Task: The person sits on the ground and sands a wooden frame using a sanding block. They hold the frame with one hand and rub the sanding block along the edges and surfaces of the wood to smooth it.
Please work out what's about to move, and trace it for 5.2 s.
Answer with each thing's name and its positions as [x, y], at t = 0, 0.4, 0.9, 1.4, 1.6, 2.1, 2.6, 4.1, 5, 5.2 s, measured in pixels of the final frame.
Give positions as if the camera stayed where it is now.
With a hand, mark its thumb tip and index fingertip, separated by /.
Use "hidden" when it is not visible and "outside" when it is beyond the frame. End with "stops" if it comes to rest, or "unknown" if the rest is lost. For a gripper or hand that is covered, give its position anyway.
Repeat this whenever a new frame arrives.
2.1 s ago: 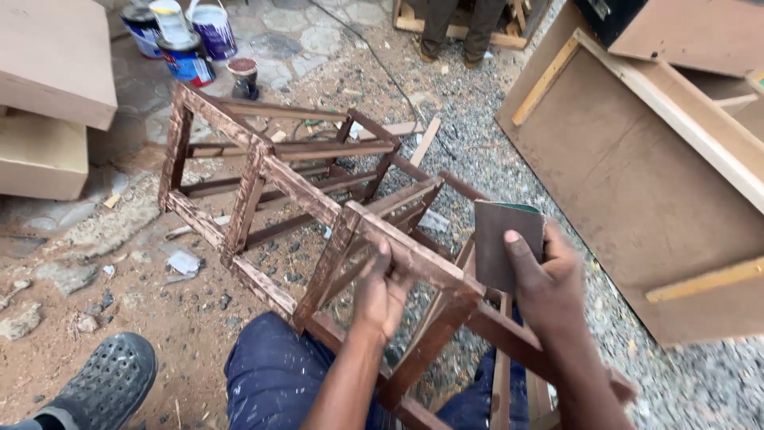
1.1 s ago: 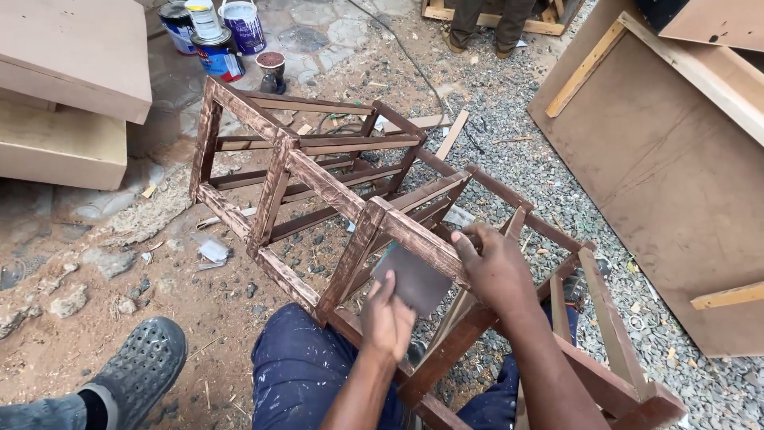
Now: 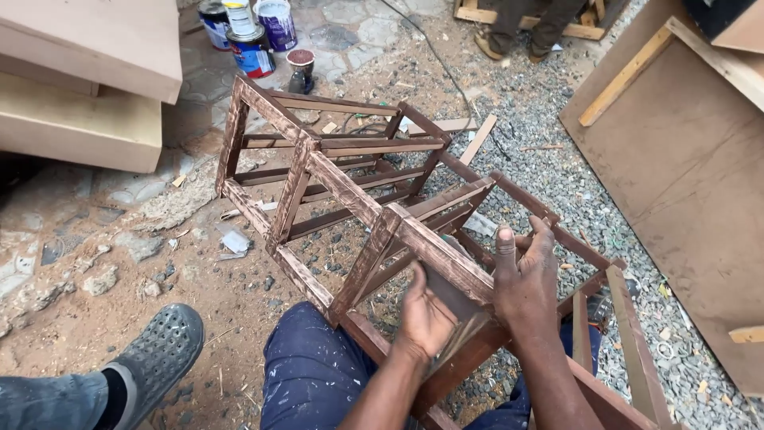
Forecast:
folded sandpaper block: [451, 293] [429, 277] [462, 301] [454, 286] [448, 281] [467, 303] [467, 302] [452, 290] [450, 280] [454, 286]
left hand: [414, 263]/[432, 282] [392, 258]/[417, 251] [422, 277]/[444, 270] [421, 268]/[443, 261] [415, 259]/[437, 246] [436, 271]/[459, 264] [435, 272]/[459, 262] [451, 283]/[454, 264] [435, 284]/[431, 268] [446, 283]/[443, 269]
right hand: [507, 227]/[536, 220] [508, 233]/[536, 223] [503, 227]/[529, 219] [502, 232]/[525, 228] [503, 230]/[526, 226] [502, 238]/[523, 228] [507, 239]/[529, 232] [510, 228]/[529, 225] [477, 255]/[469, 274] [458, 258]/[457, 262]

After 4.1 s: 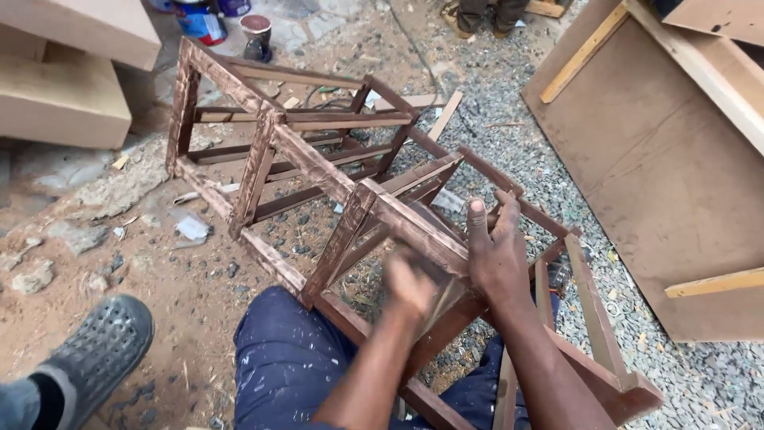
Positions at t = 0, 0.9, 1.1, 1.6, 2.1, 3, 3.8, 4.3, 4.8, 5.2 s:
folded sandpaper block: [424, 263] [422, 253] [426, 259] [462, 197] [440, 242] [458, 228] [432, 235] [424, 243] [418, 232] [409, 223]
left hand: [423, 256]/[425, 237] [407, 258]/[403, 242] [418, 256]/[415, 242] [428, 239]/[437, 249] [415, 227]/[365, 208] [436, 251]/[402, 208] [413, 245]/[408, 200] [414, 245]/[399, 161] [416, 244]/[391, 154] [416, 243]/[393, 150]
right hand: [483, 197]/[501, 194] [449, 225]/[441, 245] [430, 229]/[429, 234] [478, 210]/[493, 192] [459, 224]/[448, 230] [481, 221]/[468, 246] [460, 225]/[448, 245] [448, 220]/[436, 237] [443, 214]/[433, 234] [432, 207]/[418, 221]

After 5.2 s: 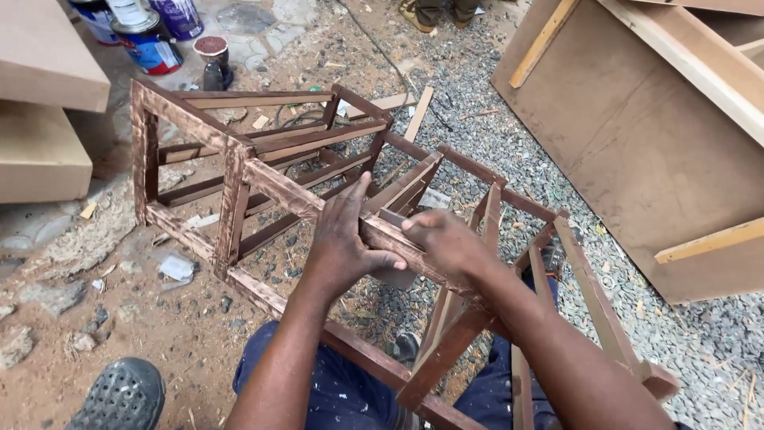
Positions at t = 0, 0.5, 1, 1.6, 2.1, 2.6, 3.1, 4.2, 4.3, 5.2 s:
brown wooden frame: [356, 227] [355, 226] [356, 229] [356, 228] [353, 243] [354, 223] [348, 231] [361, 221] [359, 222] [367, 224]
folded sandpaper block: [394, 245] [427, 232] [451, 240] [537, 267] [524, 359] [510, 343] [479, 342] hidden hidden [527, 352]
left hand: [405, 266]/[365, 173] [405, 265]/[360, 171] [402, 266]/[370, 181] [443, 270]/[439, 270] [437, 277]/[430, 271] [404, 248]/[407, 237] [390, 273]/[362, 242] [327, 260]/[320, 248] [327, 261]/[320, 249] [480, 329]/[474, 312]
right hand: [415, 225]/[403, 241] [444, 217]/[430, 233] [465, 226]/[457, 240] [555, 282]/[555, 255] [534, 365]/[526, 345] [522, 345]/[513, 329] [488, 342]/[483, 329] [314, 304]/[332, 272] [324, 287]/[332, 259] [553, 361]/[558, 308]

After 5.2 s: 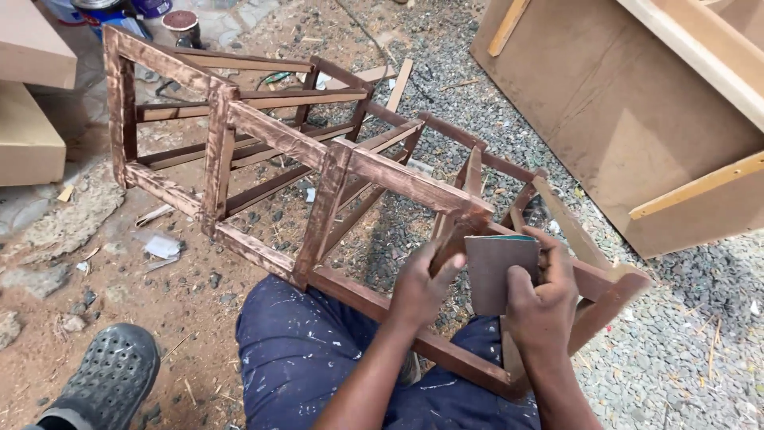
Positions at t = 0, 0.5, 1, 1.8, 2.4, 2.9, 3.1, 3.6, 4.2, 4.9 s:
folded sandpaper block: [500, 272] [534, 249] [528, 223] [497, 233] [462, 249] [475, 243] [484, 238] [480, 241] [521, 236] [501, 229]
left hand: [458, 260]/[454, 250] [498, 218]/[487, 240] [467, 200]/[451, 202] [426, 184]/[435, 193] [424, 181]/[430, 194] [426, 189]/[434, 198] [428, 191]/[435, 198] [427, 190]/[433, 198] [375, 153]/[350, 136] [371, 167]/[343, 146]
right hand: [522, 277]/[527, 231] [519, 230]/[568, 196] [499, 213]/[555, 169] [504, 195]/[533, 204] [458, 220]/[483, 226] [477, 211]/[511, 224] [501, 200]/[527, 217] [485, 207]/[514, 218] [493, 213]/[523, 190] [476, 216]/[502, 192]

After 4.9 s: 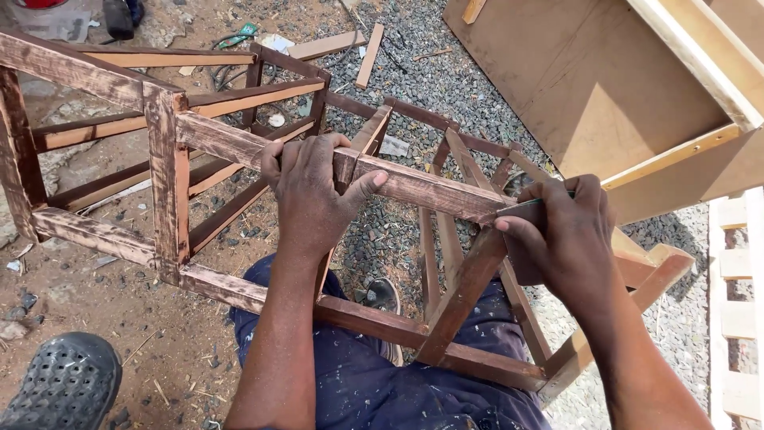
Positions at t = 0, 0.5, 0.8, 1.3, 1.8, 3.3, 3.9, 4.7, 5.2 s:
brown wooden frame: [352, 179] [359, 180] [347, 171] [367, 183] [360, 177] [360, 193] [359, 177] [348, 169] [346, 182]
folded sandpaper block: [523, 236] [460, 219] [529, 244] [515, 281] [459, 286] [479, 259] [460, 269] [408, 298] [519, 266]
left hand: [385, 171]/[351, 145] [355, 162]/[348, 138] [439, 245]/[438, 219] [498, 267]/[491, 227] [445, 301]/[443, 248] [491, 271]/[475, 242] [464, 286]/[454, 258] [388, 270]/[397, 252] [484, 285]/[466, 239]
right hand: [497, 223]/[523, 196] [430, 205]/[448, 173] [499, 222]/[548, 199] [503, 265]/[528, 239] [496, 264]/[504, 261] [501, 183]/[508, 244] [511, 170]/[504, 222] [398, 353]/[391, 300] [540, 284]/[541, 266]

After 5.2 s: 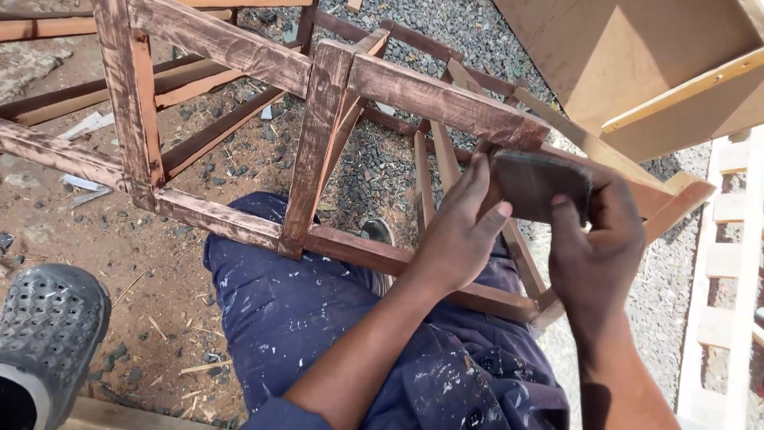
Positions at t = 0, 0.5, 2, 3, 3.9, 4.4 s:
brown wooden frame: [344, 88] [364, 65] [366, 70] [351, 75] stops
folded sandpaper block: [541, 186] [544, 161] [570, 183] [527, 175] [516, 176] [498, 195]
left hand: [501, 208]/[480, 160] [480, 107]/[488, 105] [516, 170]/[512, 144] [465, 95]/[466, 105] [471, 105]/[473, 114] [469, 108]/[472, 116]
right hand: [564, 205]/[567, 185] [523, 150]/[570, 108] [542, 157]/[604, 133] [513, 138]/[534, 135] [531, 126]/[547, 134] [517, 152]/[532, 156]

